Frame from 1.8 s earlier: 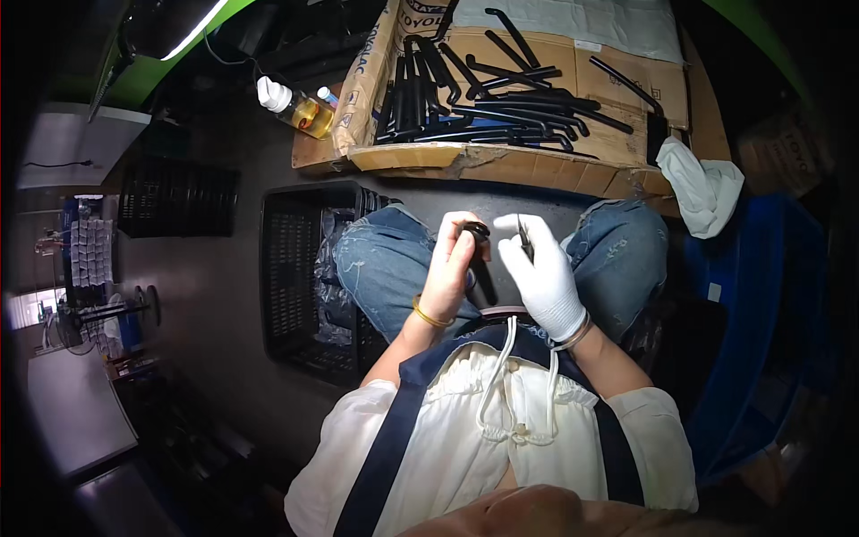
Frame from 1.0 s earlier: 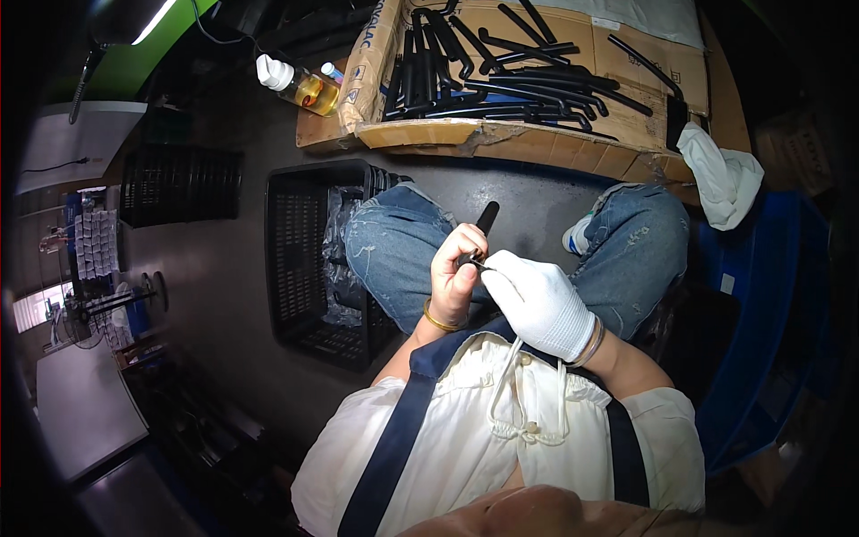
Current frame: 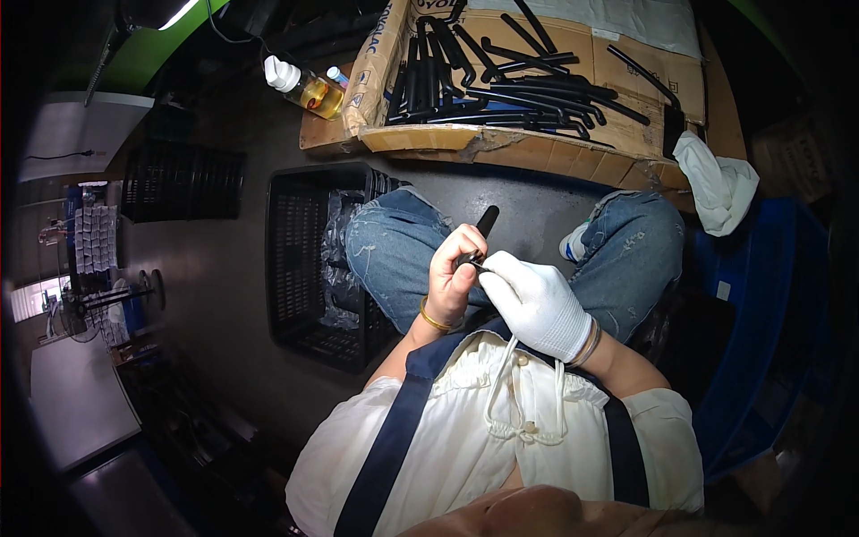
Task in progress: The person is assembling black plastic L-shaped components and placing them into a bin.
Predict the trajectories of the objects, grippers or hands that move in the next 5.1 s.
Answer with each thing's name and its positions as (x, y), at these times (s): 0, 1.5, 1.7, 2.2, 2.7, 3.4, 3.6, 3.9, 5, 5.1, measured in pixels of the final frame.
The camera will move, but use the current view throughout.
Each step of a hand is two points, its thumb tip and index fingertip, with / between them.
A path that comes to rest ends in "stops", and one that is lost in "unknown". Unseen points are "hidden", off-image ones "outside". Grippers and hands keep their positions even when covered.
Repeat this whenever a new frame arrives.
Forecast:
black L-shaped plastic handle: (481, 234) (475, 237) (355, 214) (352, 303) (367, 285) (362, 284) (362, 284) (362, 284) hidden hidden
small trimming knife: (482, 267) hidden hidden hidden hidden hidden hidden hidden (588, 178) (591, 178)
left hand: (471, 272)/(475, 264) (446, 206)/(491, 204) (358, 228)/(383, 215) (369, 290)/(362, 285) (383, 286)/(382, 290) (382, 267)/(379, 276) (387, 264)/(387, 274) (392, 261)/(392, 274) (451, 106)/(452, 102) (430, 110)/(429, 111)
right hand: (493, 281)/(492, 278) (497, 303)/(521, 302) (500, 292)/(500, 279) (571, 240)/(569, 229) (581, 247)/(581, 237) (574, 243)/(574, 234) (576, 245)/(574, 237) (570, 245)/(570, 234) (582, 192)/(577, 178) (585, 190)/(580, 178)

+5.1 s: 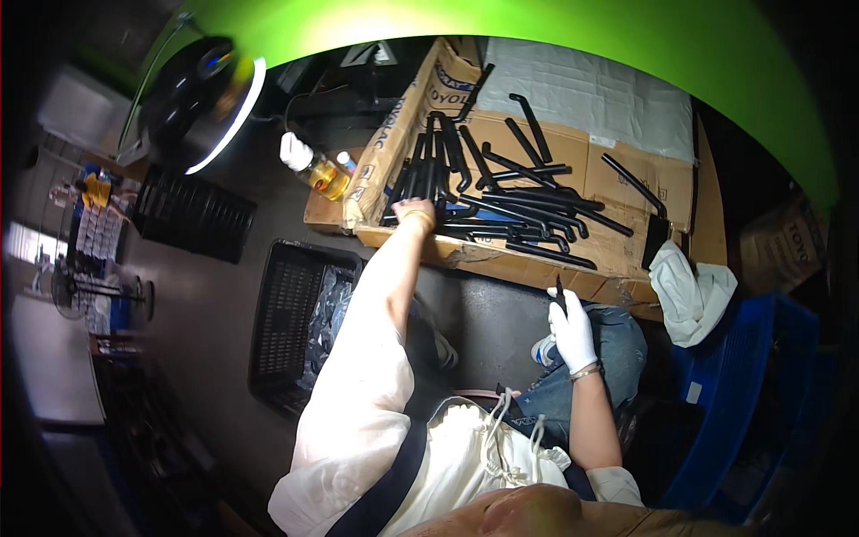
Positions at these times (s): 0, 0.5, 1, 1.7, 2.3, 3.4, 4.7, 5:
small trimming knife: (560, 295) (537, 307) (518, 280) (503, 325) (490, 363) (487, 360) (533, 305) (533, 306)
black L-shaped plastic handle: hidden (436, 203) (501, 286) (485, 273) (493, 304) (490, 301) (509, 316) (506, 315)
left hand: (425, 210)/(425, 209) (403, 223)/(397, 231) (480, 339)/(498, 317) (479, 333)/(489, 313) (459, 340)/(481, 321) (473, 352)/(474, 322) (496, 387)/(508, 366) (493, 383)/(508, 362)
right hand: (551, 307)/(550, 295) (519, 307)/(519, 300) (488, 277)/(492, 285) (514, 331)/(507, 331) (492, 371)/(495, 367) (490, 369)/(497, 369) (514, 297)/(507, 310) (517, 298)/(509, 313)

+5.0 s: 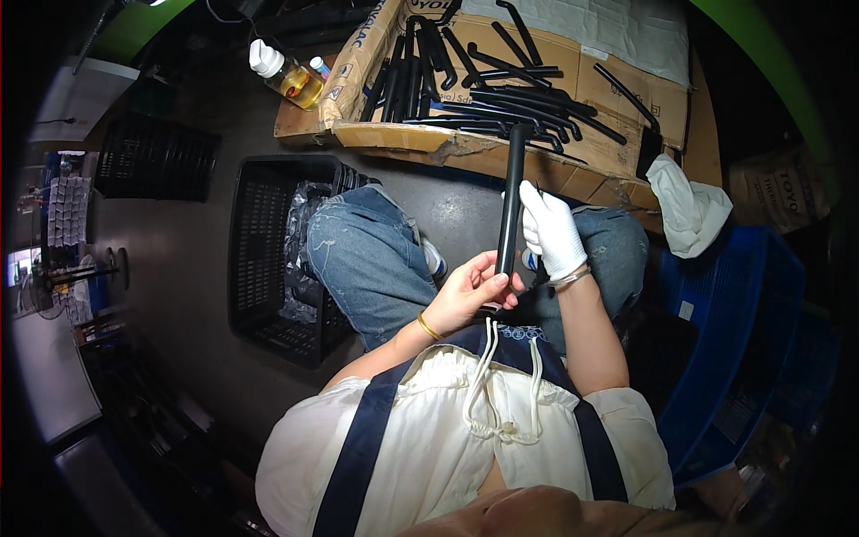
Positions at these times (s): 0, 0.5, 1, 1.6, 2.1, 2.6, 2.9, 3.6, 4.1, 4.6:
small trimming knife: (540, 195) (538, 214) hidden hidden hidden (571, 159) (561, 165) (532, 184) (514, 230) (490, 258)
black L-shaped plastic handle: (511, 204) (500, 206) (533, 121) hidden hidden hidden hidden hidden hidden hidden
black L-shaped plastic handle: hidden hidden hidden hidden hidden (435, 59) (475, 172) (508, 173) (478, 169) (495, 177)
left hand: (503, 279)/(516, 257) (499, 267)/(515, 249) (519, 245)/(523, 222) (480, 212)/(480, 201) (430, 96)/(413, 84) (425, 82)/(429, 84) (455, 173)/(463, 156) (481, 229)/(505, 224) (476, 236)/(483, 207) (482, 260)/(480, 214)
right hand: (523, 186)/(514, 203) (529, 209)/(513, 224) (543, 191)/(556, 194) (682, 169)/(688, 173) (581, 169)/(578, 146) (560, 156)/(561, 149) (494, 192)/(500, 161) (501, 175)/(508, 193) (518, 225)/(503, 234) (496, 266)/(499, 267)

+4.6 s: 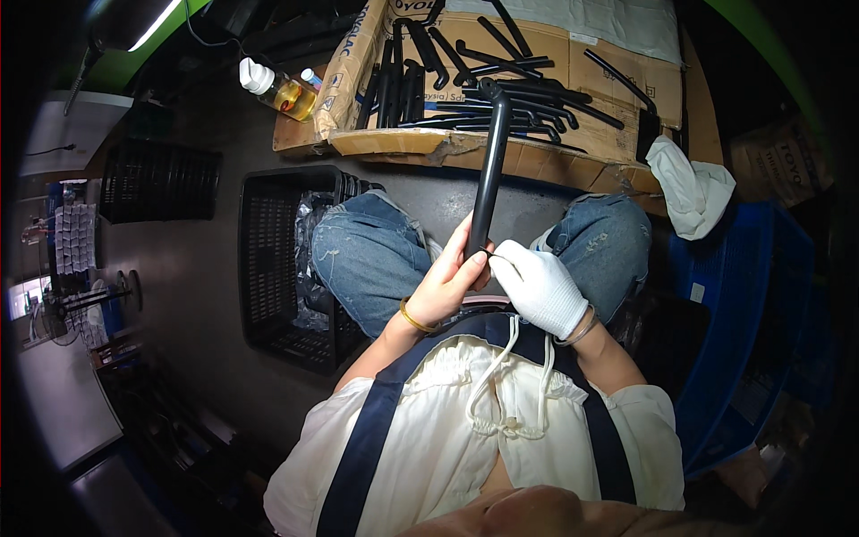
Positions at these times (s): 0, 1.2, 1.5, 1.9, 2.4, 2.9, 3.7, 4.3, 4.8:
small trimming knife: (491, 255) (523, 218) (519, 202) (492, 250) (483, 255) stops
black L-shaped plastic handle: (490, 175) (508, 183) (495, 181) (493, 191) (508, 193) (515, 200) stops
left hand: (483, 258)/(479, 212) (496, 254)/(491, 233) (469, 235)/(488, 219) (447, 228)/(481, 219) (454, 231)/(486, 226) (457, 231)/(488, 231) stops
right hand: (498, 262)/(501, 264) (499, 220)/(497, 218) (518, 216)/(499, 216) (505, 257)/(505, 259) (488, 266)/(495, 261) (492, 266)/(498, 262) (490, 269)/(496, 266) stops

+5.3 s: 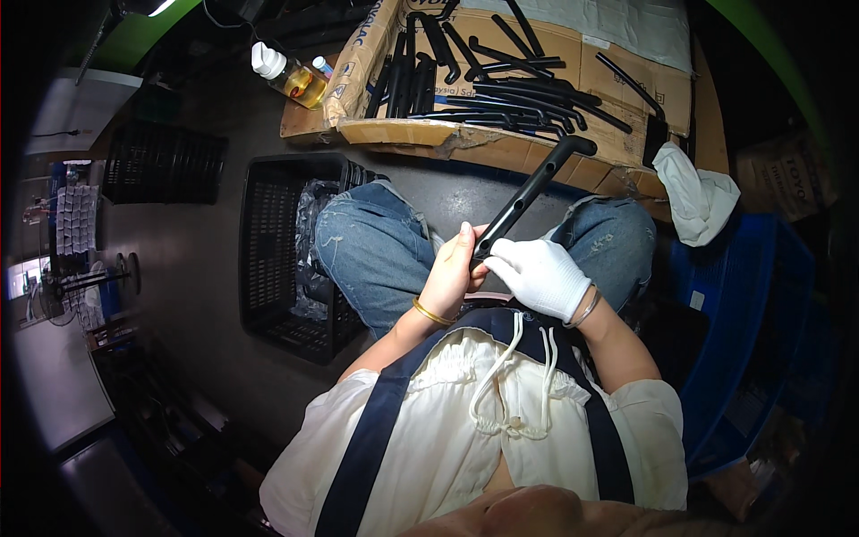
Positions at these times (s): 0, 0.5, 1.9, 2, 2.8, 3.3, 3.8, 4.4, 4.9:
small trimming knife: (485, 255) (525, 216) hidden hidden (502, 234) (546, 205) (483, 230) (451, 256) (484, 230)
black L-shaped plastic handle: (523, 199) (511, 182) (491, 221) (486, 208) (492, 226) (488, 237) (447, 243) (444, 219) (437, 225)
left hand: (465, 222)/(495, 228) (502, 253)/(494, 235) (494, 234)/(495, 215) (490, 218)/(486, 194) (488, 228)/(497, 228) (484, 241)/(495, 238) (442, 241)/(460, 241) (442, 259)/(443, 253) (420, 264)/(436, 259)
right hand: (496, 261)/(499, 258) (504, 218)/(499, 223) (514, 188)/(515, 197) (498, 203)/(501, 196) (511, 243)/(514, 238) (545, 210)/(548, 212) (471, 242)/(468, 229) (461, 269)/(461, 263) (486, 238)/(482, 240)

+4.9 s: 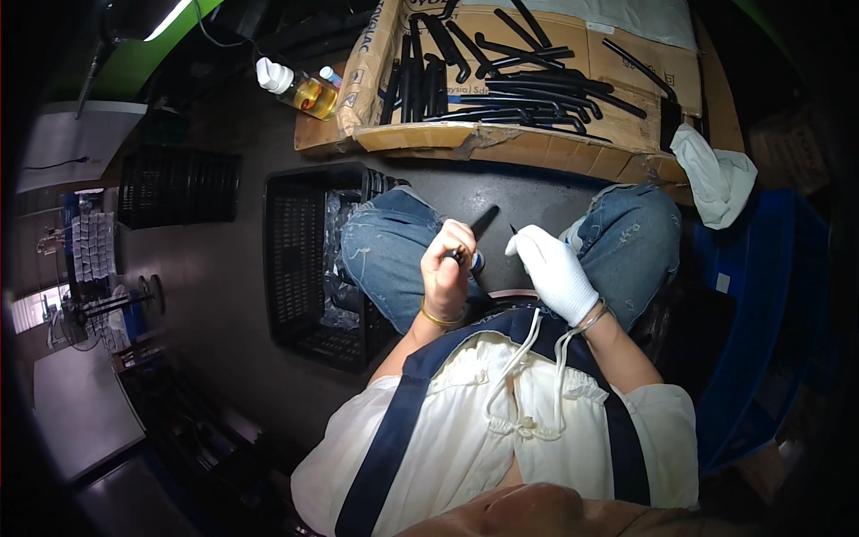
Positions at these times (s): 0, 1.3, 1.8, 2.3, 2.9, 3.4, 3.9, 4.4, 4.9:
small trimming knife: (514, 231) hidden hidden hidden hidden hidden hidden (662, 246) (595, 170)
black L-shaped plastic handle: (472, 234) (679, 227) (617, 382) (636, 341) (636, 340) (636, 340) hidden hidden hidden
left hand: (454, 271)/(468, 264) (523, 234)/(538, 214) (615, 268)/(632, 221) (629, 276)/(631, 220) unknown
right hand: (517, 239)/(512, 240) (649, 269)/(638, 280) (606, 370)/(596, 379) (617, 330)/(607, 337) (622, 309)/(614, 318) (606, 312)/(604, 315) (698, 269)/(698, 253) (661, 235)/(661, 225) (577, 164)/(582, 156)

